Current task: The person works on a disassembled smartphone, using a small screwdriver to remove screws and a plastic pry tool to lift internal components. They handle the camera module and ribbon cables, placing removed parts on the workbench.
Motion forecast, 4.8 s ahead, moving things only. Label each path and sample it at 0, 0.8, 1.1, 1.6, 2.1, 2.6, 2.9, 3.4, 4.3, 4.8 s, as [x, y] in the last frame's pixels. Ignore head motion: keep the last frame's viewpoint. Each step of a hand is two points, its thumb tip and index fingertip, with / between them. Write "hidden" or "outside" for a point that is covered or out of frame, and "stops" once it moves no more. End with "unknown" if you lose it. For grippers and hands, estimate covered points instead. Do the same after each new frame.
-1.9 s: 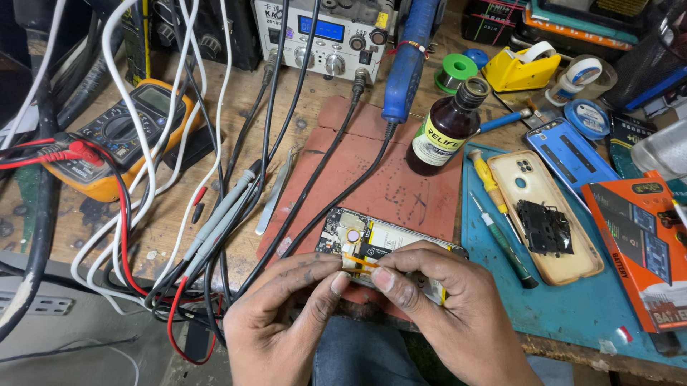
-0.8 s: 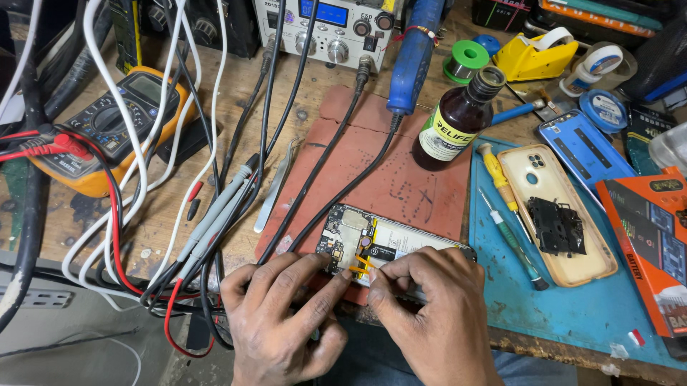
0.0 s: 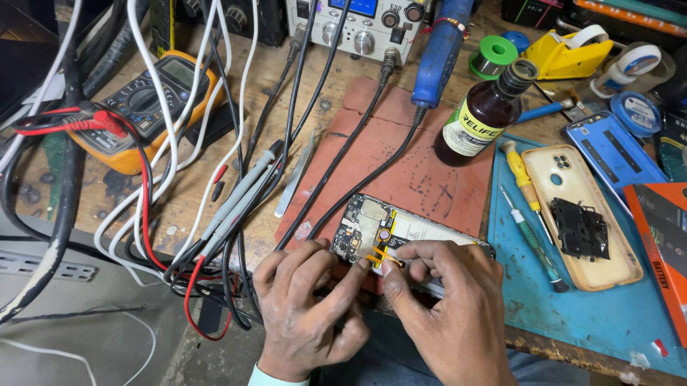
black motherboard cover with camera lens: [580, 228] [580, 228] [580, 228] [580, 228] [580, 228] [580, 228] [580, 228] [580, 228] [587, 233] [638, 212]
left hand: [362, 309]/[362, 261] [363, 313]/[360, 264] [367, 310]/[361, 266] [362, 310]/[359, 265] [363, 306]/[356, 260] [345, 293]/[327, 262] [345, 296]/[327, 267] [352, 307]/[344, 260] [348, 301]/[339, 259] [343, 303]/[335, 256]
right hand: [385, 277]/[402, 258] [379, 249]/[383, 234] [414, 249]/[412, 230] [404, 308]/[392, 271] [397, 300]/[388, 268] [383, 293]/[376, 264] [382, 301]/[373, 269] [375, 306]/[368, 266] [571, 248]/[598, 248] [680, 223]/[669, 225]

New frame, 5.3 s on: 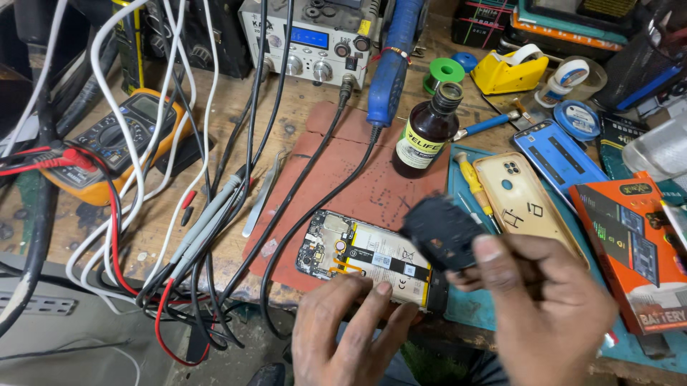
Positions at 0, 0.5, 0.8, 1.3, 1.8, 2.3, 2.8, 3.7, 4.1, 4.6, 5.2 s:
black motherboard cover with camera lens: [444, 233] [356, 221] [362, 222] [367, 217] [366, 223] [346, 241] stops
left hand: [407, 307]/[383, 287] [342, 253]/[321, 232] [329, 260]/[314, 234] [370, 287]/[323, 281] [352, 282]/[335, 278] [365, 301]/[333, 298] [339, 297]/[314, 282] [340, 299]/[323, 267] [336, 299]/[323, 269] [346, 300]/[326, 268] [357, 298]/[323, 279]
right hand: [485, 245]/[488, 240] [376, 251]/[382, 212] [393, 212]/[390, 188] [394, 206]/[393, 187] [388, 211]/[387, 193] [369, 221]/[362, 204] [367, 224]/[357, 210] [355, 236]/[358, 212] [357, 229]/[354, 210] [362, 229]/[360, 213] [371, 221]/[366, 212]

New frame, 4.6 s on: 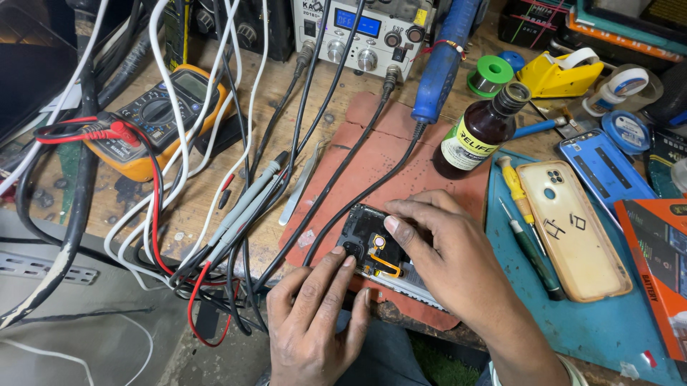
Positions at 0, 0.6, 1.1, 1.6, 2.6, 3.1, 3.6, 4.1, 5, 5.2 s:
orange ribbon cable with round sensor: [381, 262] [381, 262] [376, 268] [370, 263] [294, 261] [349, 253] [387, 271] [426, 204] [432, 205] [432, 205]
black motherboard cover with camera lens: [374, 240] [375, 237] [382, 228] [385, 230] [375, 242] [368, 242] stops
left hand: [367, 295]/[350, 262] [378, 295]/[347, 272] [393, 282]/[368, 271] [355, 272]/[342, 264] [299, 273]/[285, 266] [346, 272]/[331, 260] [386, 291]/[393, 272] [379, 266]/[350, 228] [368, 270]/[345, 235] [369, 273]/[346, 239]
right hand: [390, 226]/[388, 209] [398, 219]/[393, 208] [410, 206]/[407, 197] [407, 209]/[403, 201] [379, 238]/[398, 214] [396, 216]/[404, 201] [400, 259]/[392, 230] [440, 204]/[441, 188] [585, 172]/[573, 138] [578, 163]/[568, 127]

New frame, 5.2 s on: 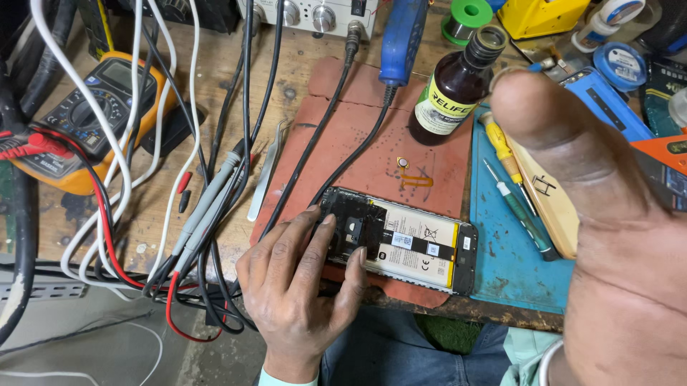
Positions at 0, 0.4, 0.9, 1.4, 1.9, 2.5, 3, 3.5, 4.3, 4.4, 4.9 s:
green precision screwdriver: [521, 212] [521, 212] [521, 212] [521, 212] [521, 212] [521, 212] [521, 212] [521, 212] [521, 212] [521, 212] [539, 213]
left hand: [358, 252]/[329, 222] [359, 254]/[328, 222] [341, 257]/[312, 222] [317, 276]/[314, 239] [326, 268]/[320, 241] [322, 275]/[302, 241] [331, 264]/[317, 242] [324, 266]/[318, 246] [373, 285]/[351, 249] [380, 283]/[353, 246] [369, 277]/[354, 254]
right hand: [566, 112]/[554, 72] [586, 97]/[576, 47] [595, 116]/[581, 53] [385, 291]/[352, 234] [370, 284]/[341, 236] [356, 287]/[350, 225] [355, 279]/[386, 193] [363, 276]/[344, 242] [385, 284]/[383, 260] [419, 262]/[411, 241] [536, 232]/[560, 218]

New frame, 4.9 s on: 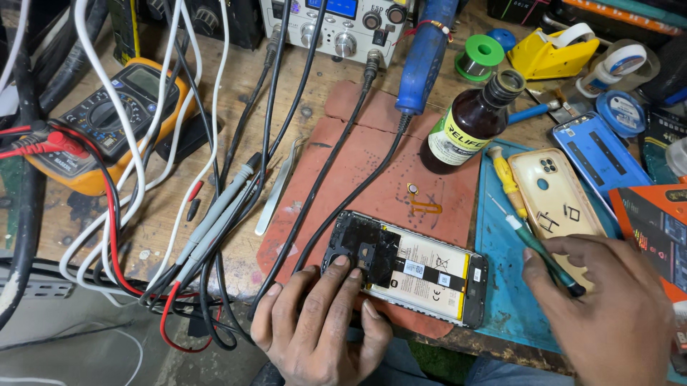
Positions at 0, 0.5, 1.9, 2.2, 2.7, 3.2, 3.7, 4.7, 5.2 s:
green precision screwdriver: [539, 248] [604, 245] [384, 224] [337, 237] [354, 219] [341, 229] [345, 225] [655, 162] [608, 194]
left hand: [368, 299]/[353, 274] [362, 297]/[353, 275] [370, 290]/[359, 268] [379, 295]/[356, 266] [372, 289]/[355, 266] [376, 289]/[354, 267] [370, 287]/[357, 264] [356, 285]/[352, 271] [353, 288]/[350, 276]
right hand: [534, 266]/[558, 254] [623, 274]/[637, 257] [378, 248]/[427, 187] [350, 262]/[358, 215] [345, 247]/[371, 168] [337, 248]/[340, 171] [345, 248]/[359, 169] [646, 188]/[642, 145] [556, 208]/[596, 208]

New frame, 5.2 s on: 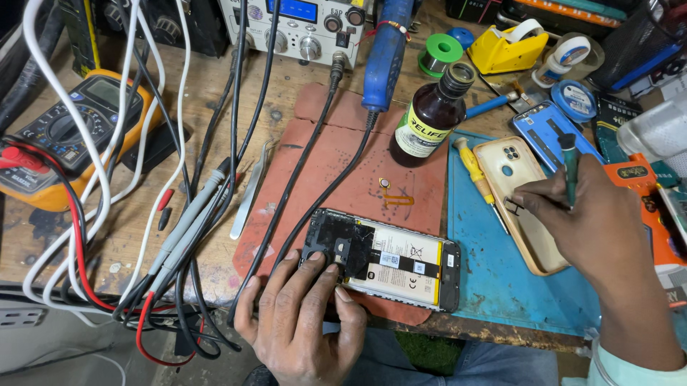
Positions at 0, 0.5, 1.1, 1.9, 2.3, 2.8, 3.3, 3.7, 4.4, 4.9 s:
green precision screwdriver: [570, 177] [590, 166] [375, 260] [391, 248] [394, 247] [373, 276] [434, 241] [422, 195] [381, 210] [386, 202]
left hand: [337, 288]/[334, 276] [340, 285]/[334, 270] [348, 285]/[344, 268] stops
right hand: [525, 194]/[562, 191] [546, 175]/[578, 170] [381, 255]/[377, 238] [389, 254]/[383, 230] [387, 252]/[382, 232] [375, 262]/[373, 241] [413, 255]/[420, 240] [409, 222]/[492, 149] [379, 245]/[415, 185] [370, 234]/[405, 166]

